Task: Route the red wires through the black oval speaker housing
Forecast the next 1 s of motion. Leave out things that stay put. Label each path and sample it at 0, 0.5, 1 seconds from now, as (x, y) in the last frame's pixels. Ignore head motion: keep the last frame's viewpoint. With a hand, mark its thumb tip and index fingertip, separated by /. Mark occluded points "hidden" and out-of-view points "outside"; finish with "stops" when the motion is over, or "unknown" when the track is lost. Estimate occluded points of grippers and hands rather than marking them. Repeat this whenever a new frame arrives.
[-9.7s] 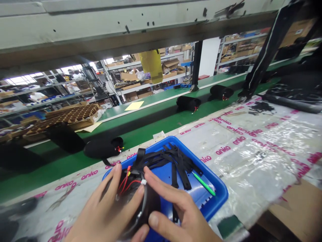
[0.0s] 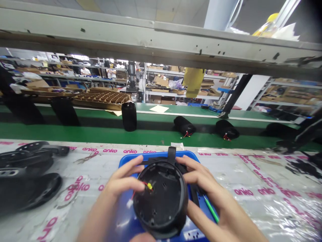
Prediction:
black speaker with strap and red wires: (160, 198) (160, 204) (159, 207)
right hand: (182, 194)/(174, 187) outside/(172, 165) outside/(168, 171)

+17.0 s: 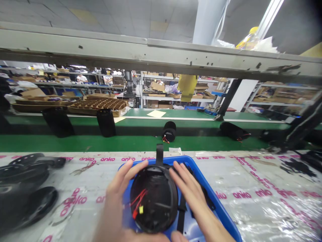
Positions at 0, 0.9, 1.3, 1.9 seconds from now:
black oval speaker housing with strap: (153, 198) (156, 205) (156, 209) (159, 215)
left hand: (169, 241)/(133, 162) outside/(143, 174) (136, 196)/(145, 181) (140, 232)/(145, 180)
right hand: (171, 221)/(170, 169) (170, 237)/(166, 171) (170, 240)/(170, 178) (178, 228)/(170, 182)

